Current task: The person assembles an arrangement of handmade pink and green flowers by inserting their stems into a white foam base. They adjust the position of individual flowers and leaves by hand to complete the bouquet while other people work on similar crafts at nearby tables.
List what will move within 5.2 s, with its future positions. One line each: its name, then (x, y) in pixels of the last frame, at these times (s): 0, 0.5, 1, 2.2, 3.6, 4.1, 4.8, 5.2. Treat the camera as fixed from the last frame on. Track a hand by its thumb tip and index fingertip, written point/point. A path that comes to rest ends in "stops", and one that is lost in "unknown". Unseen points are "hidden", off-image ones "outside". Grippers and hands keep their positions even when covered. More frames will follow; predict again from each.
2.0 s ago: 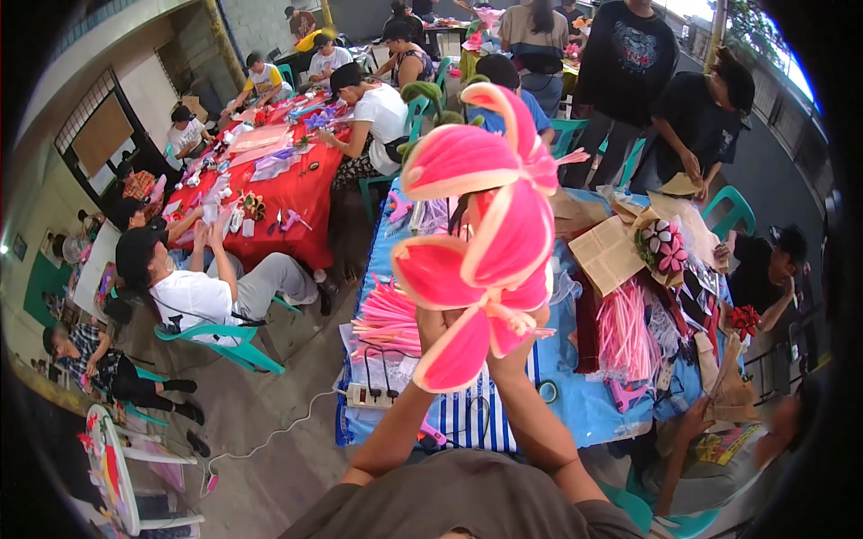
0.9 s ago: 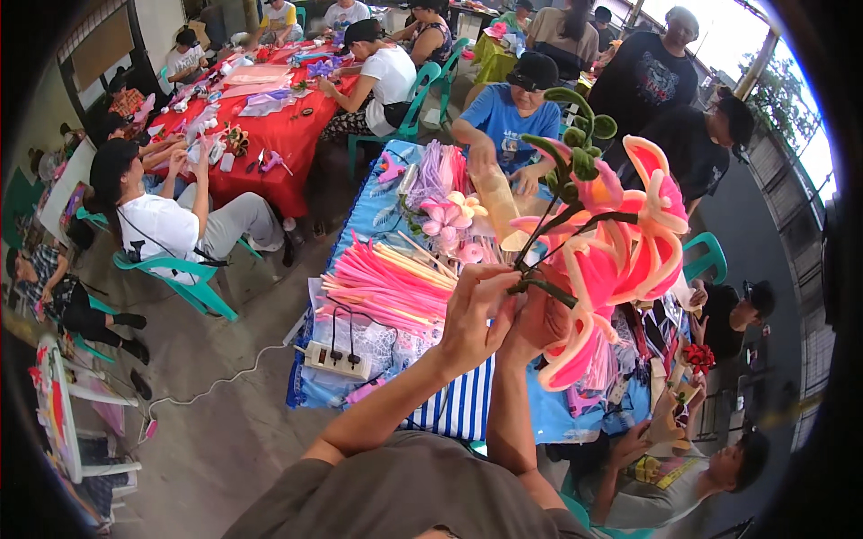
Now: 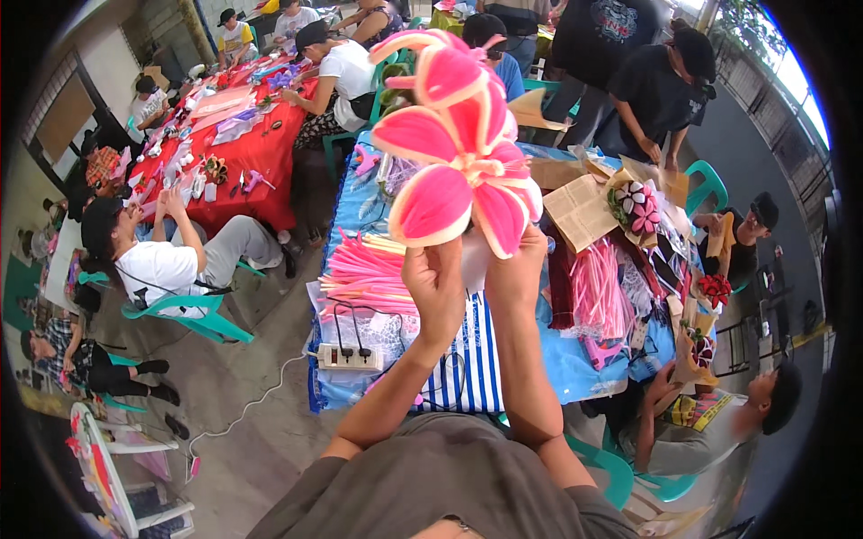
pink flower arrangement in white base: (458, 155) (461, 137) (432, 147) (353, 155) (525, 131) (559, 133) (465, 123) (458, 122)
left hand: (451, 231)/(439, 203) (459, 219)/(444, 197) (449, 234)/(425, 208) (386, 232)/(386, 218) (462, 175)/(469, 175) (495, 198)/(515, 160) (457, 197)/(442, 176) (454, 191)/(440, 170)
right hand: (478, 215)/(483, 197) (487, 203)/(498, 177) (470, 215)/(471, 202) (410, 232)/(418, 217) (499, 187)/(501, 180) (521, 182)/(515, 182) (483, 194)/(488, 177) (480, 188)/(484, 173)

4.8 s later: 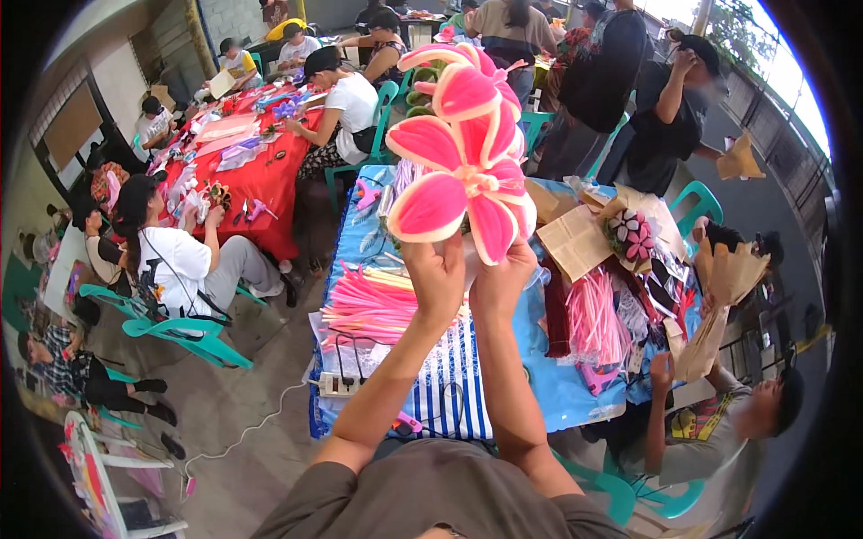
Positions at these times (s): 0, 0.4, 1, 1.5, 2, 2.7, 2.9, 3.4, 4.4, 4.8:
pink flower arrangement in white base: (462, 159) (456, 158) (473, 149) (525, 146) (526, 145) (546, 159) (532, 161) (537, 174) (578, 201) (580, 196)
left hand: (455, 227)/(441, 208) (453, 222)/(439, 203) (468, 215)/(418, 188) (486, 236)/(453, 198) (492, 251)/(457, 208) (500, 262)/(470, 217) (495, 260)/(470, 216) (498, 260)/(478, 217) (522, 286)/(510, 245) (522, 283)/(514, 232)
right hand: (479, 224)/(484, 209) (476, 219)/(480, 205) (482, 209)/(485, 194) (500, 216)/(497, 202) (498, 233)/(499, 208) (515, 221)/(513, 207) (519, 215)/(512, 207) (530, 219)/(523, 208) (545, 243)/(535, 230) (562, 257)/(545, 237)

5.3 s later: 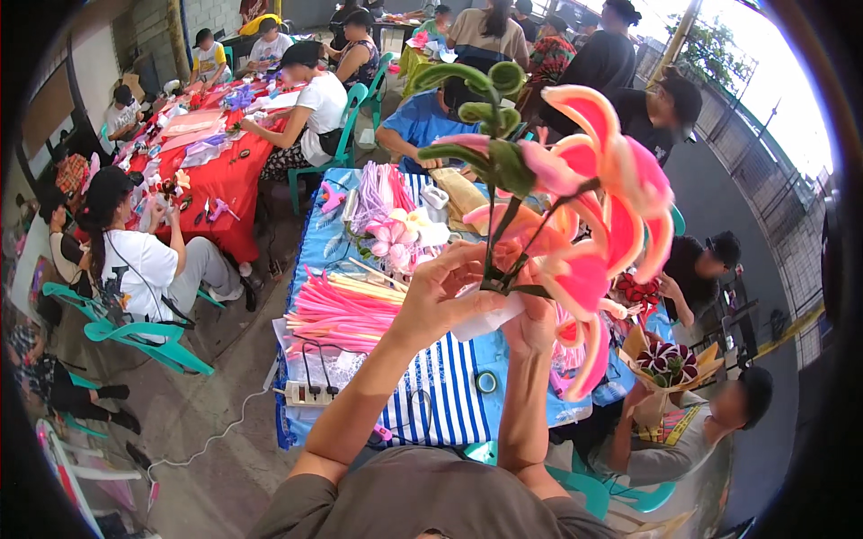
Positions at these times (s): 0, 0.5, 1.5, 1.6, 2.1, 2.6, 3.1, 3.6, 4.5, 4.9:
pink flower arrangement in white base: (553, 222) (545, 211) (556, 224) (559, 227) (561, 234) (462, 222) (454, 210) (462, 211) (460, 226) (454, 217)
left hand: (501, 303)/(503, 252) (499, 291)/(502, 245) (505, 309)/(512, 268) (504, 310)/(512, 272) (506, 302)/(507, 259) (409, 267)/(411, 248) (437, 299)/(430, 281) (430, 246)/(423, 232) (442, 300)/(436, 285) (434, 295)/(426, 279)
right hand: (527, 272)/(512, 247) (526, 272)/(515, 241) (519, 292)/(526, 258) (521, 292)/(528, 260) (540, 293)/(544, 269) (446, 349)/(462, 298) (439, 325)/(468, 290) (583, 232)/(562, 215) (535, 247)/(539, 225) (530, 243)/(540, 220)

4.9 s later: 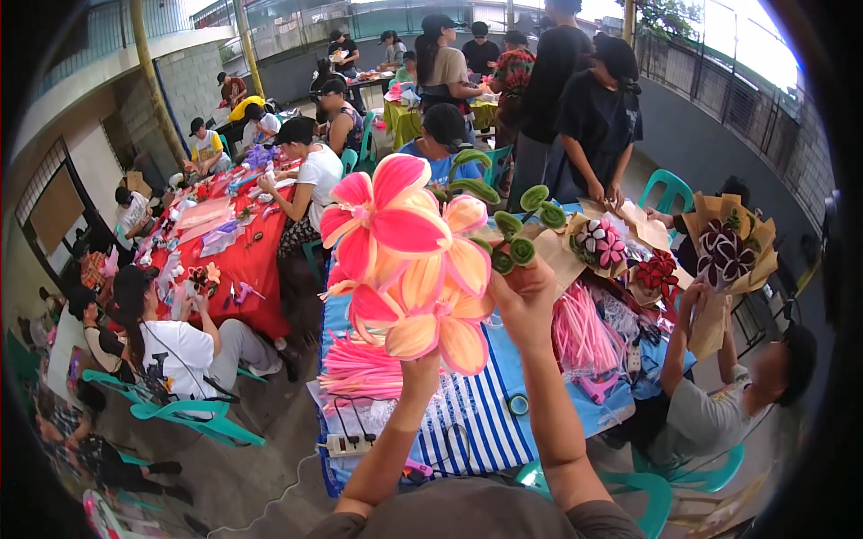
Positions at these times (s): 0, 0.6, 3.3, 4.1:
pink flower arrangement in white base: (425, 263) (423, 263) (444, 275) (461, 280)
left hand: (433, 334)/(424, 321) (447, 329)/(432, 318) (454, 356)/(456, 343) (463, 362)/(464, 353)
right hand: (485, 269)/(488, 246) (487, 268)/(495, 258) (599, 248)/(607, 233) (590, 260)/(591, 195)

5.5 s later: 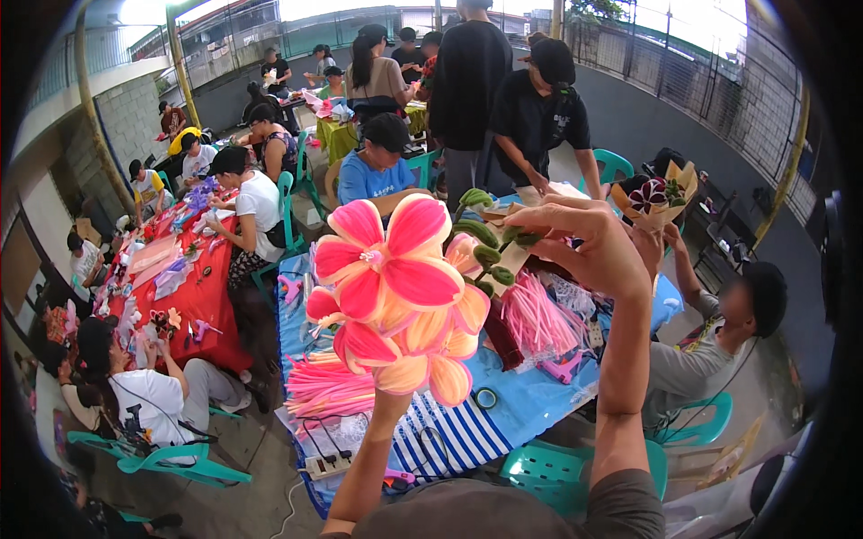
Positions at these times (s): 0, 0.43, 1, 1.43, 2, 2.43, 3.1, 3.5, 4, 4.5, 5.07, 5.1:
left hand: (418, 368)/(414, 359) (419, 369)/(421, 362) (417, 368)/(421, 360) (420, 368)/(421, 360) (420, 366)/(421, 355) (419, 365)/(420, 355) (428, 368)/(424, 356) (427, 367)/(423, 356) (424, 359)/(413, 347) (428, 371)/(426, 358) stops
right hand: (536, 248)/(514, 219) (538, 242)/(524, 223) (524, 236)/(516, 228) (522, 220)/(514, 226) (513, 239)/(500, 195) (524, 233)/(509, 207) (512, 237)/(514, 199) (536, 237)/(539, 185) (511, 263)/(517, 237) (497, 273)/(494, 239) (509, 275)/(513, 235) (513, 275)/(518, 234)

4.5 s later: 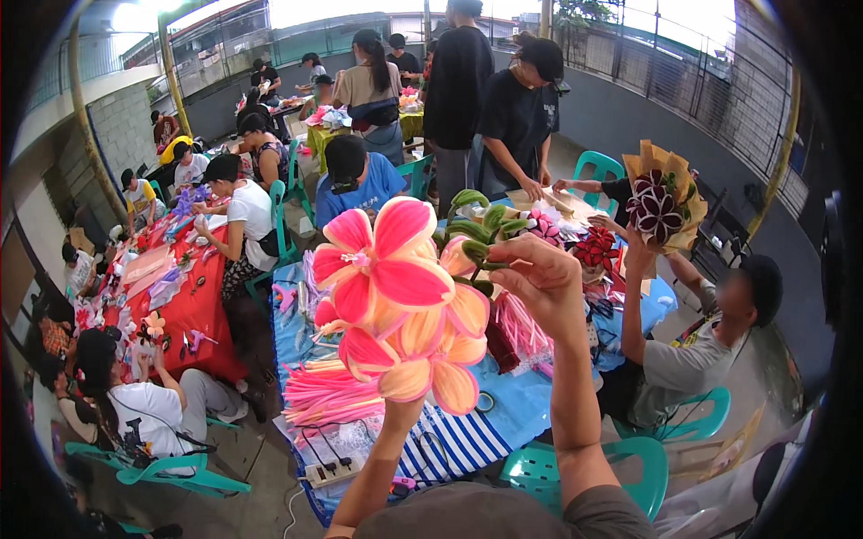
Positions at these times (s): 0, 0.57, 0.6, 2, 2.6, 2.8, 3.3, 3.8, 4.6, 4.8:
pink flower arrangement in white base: (411, 296) (405, 305) (410, 302) (410, 353) (433, 348) (434, 346) (429, 338) (425, 325) (418, 317) (424, 311)
left hand: (427, 376)/(425, 363) (428, 382)/(429, 368) (430, 382)/(429, 367) (271, 333)/(264, 309) (455, 297)/(453, 281) (470, 300)/(468, 288) (462, 297)/(470, 290) (449, 279)/(448, 267) (441, 268)/(442, 255) (454, 264)/(458, 256)
right hand: (494, 277)/(492, 244) (507, 279)/(510, 239) (510, 279)/(515, 238) (435, 422)/(432, 381) (448, 420)/(444, 380) (449, 415)/(447, 374) (449, 412)/(443, 374) (443, 409)/(441, 367) (438, 397)/(438, 363) (443, 392)/(441, 353)

